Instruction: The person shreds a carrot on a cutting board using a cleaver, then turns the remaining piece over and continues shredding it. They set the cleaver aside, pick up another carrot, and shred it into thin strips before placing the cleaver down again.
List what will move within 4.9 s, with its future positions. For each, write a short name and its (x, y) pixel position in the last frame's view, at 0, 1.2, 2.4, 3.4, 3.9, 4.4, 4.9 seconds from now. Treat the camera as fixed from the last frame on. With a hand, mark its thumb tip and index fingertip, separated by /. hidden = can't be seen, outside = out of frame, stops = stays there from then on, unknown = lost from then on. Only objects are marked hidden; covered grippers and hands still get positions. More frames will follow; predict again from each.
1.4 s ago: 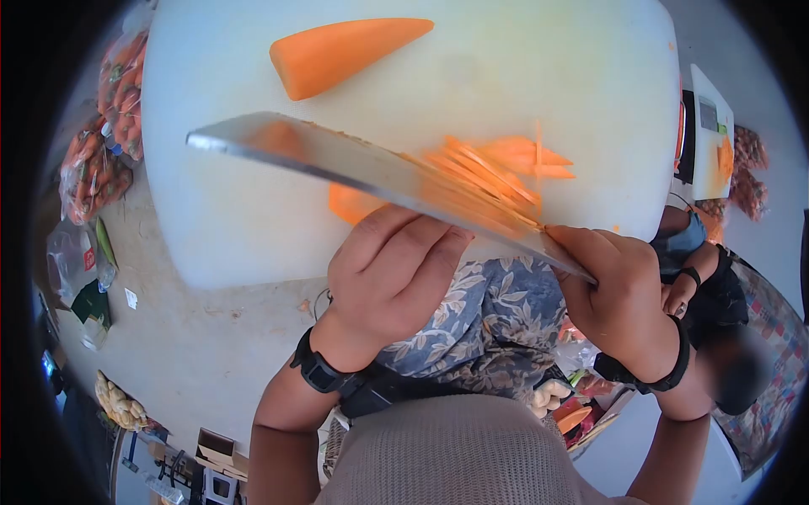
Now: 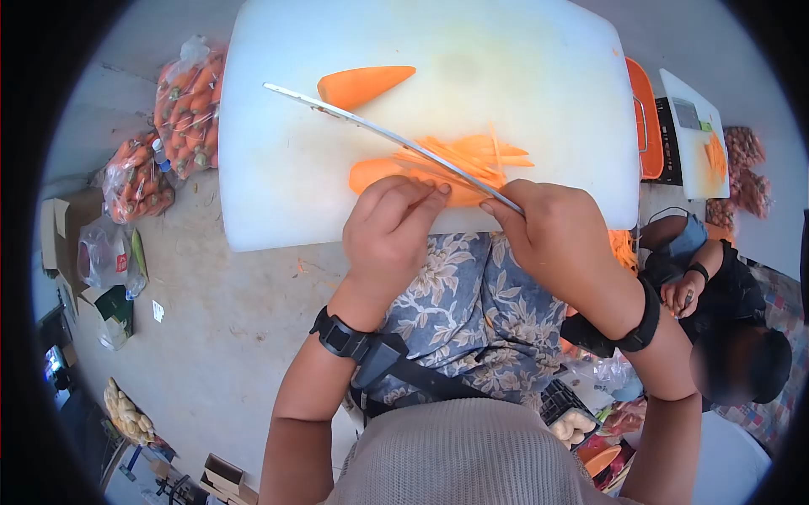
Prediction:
steel cleaver: (398, 140) (416, 181) (405, 193) (411, 180) (403, 133) (423, 163) (399, 129)
stack of carrot slices: (411, 179) (388, 182) (384, 193) (391, 183) stops
left hand: (430, 204)/(441, 188) (426, 215)/(434, 196) (423, 223)/(430, 206) (420, 217)/(423, 204) (426, 209)/(427, 201) stops
right hand: (495, 211)/(510, 209) (541, 253)/(540, 243) (534, 254)/(543, 250) (526, 244)/(532, 237) (486, 212)/(505, 217) (521, 240)/(534, 238) (465, 200)/(489, 205)

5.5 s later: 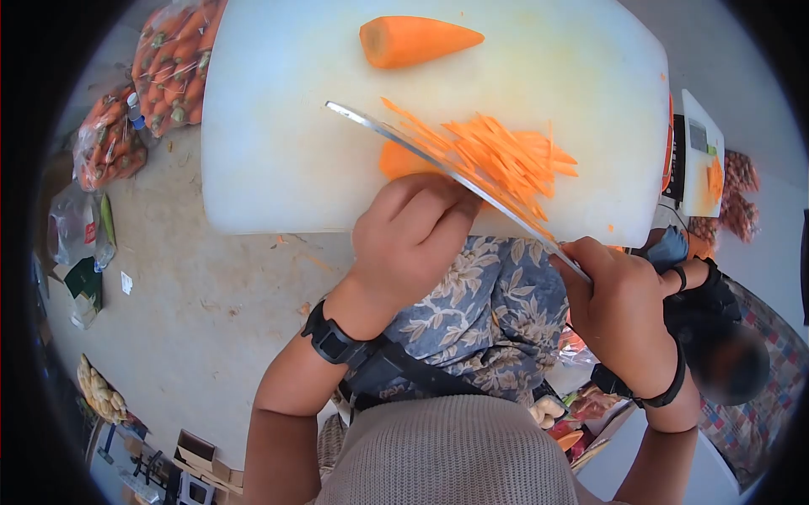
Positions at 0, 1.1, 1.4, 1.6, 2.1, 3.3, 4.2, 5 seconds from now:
steel cleaver: (453, 172) (460, 152) (450, 158) (433, 153) (432, 144) (444, 144) (415, 114) (401, 102)
stack of carrot slices: (423, 165) (443, 169) (442, 168) (435, 169) (449, 171) (460, 183) (457, 193) (453, 191)
left hand: (454, 212)/(469, 198) (462, 206)/(473, 201) (460, 210)/(474, 197) (454, 208)/(467, 198) (453, 200)/(455, 188) (442, 197)/(430, 175) (440, 201)/(435, 188) (441, 199)/(436, 188)
right hand: (567, 273)/(576, 268) (545, 257)/(564, 259) (547, 258)/(563, 255) (532, 246)/(548, 247) (526, 245)/(527, 236) (535, 253)/(550, 253) (500, 219)/(520, 221) (493, 210)/(510, 214)

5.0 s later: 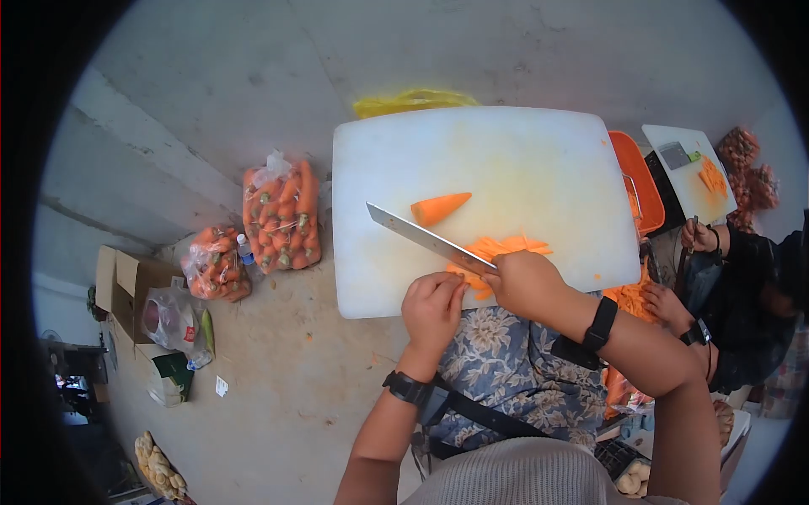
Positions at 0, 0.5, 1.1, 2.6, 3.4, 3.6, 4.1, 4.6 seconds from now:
steel cleaver: (430, 240) (451, 265) (420, 244) (460, 270) (460, 252) (460, 270) (435, 250) (456, 265)
right hand: (490, 282)/(504, 284) (516, 300)/(533, 298) (484, 283)/(496, 283) (523, 307)/(537, 307) (513, 295)/(530, 296) (517, 311)/(535, 309) (495, 293)/(509, 296) (512, 310)/(533, 309)

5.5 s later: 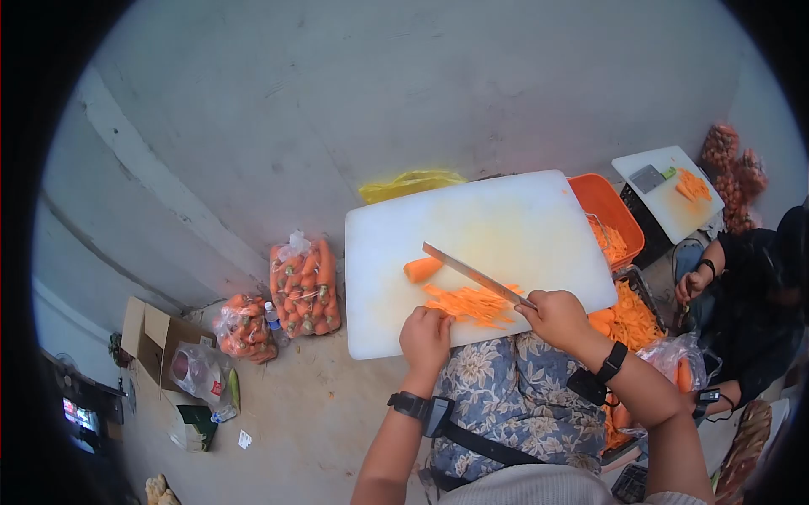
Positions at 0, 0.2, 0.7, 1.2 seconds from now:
steel cleaver: (474, 274) (529, 242) (560, 248) (561, 249)
left hand: (449, 319)/(442, 318) (466, 299)/(459, 297) (500, 296)/(503, 289) (509, 272)/(506, 262)
right hand: (518, 311)/(533, 314) (558, 288)/(569, 293) (566, 287)/(570, 290) (565, 285)/(572, 293)

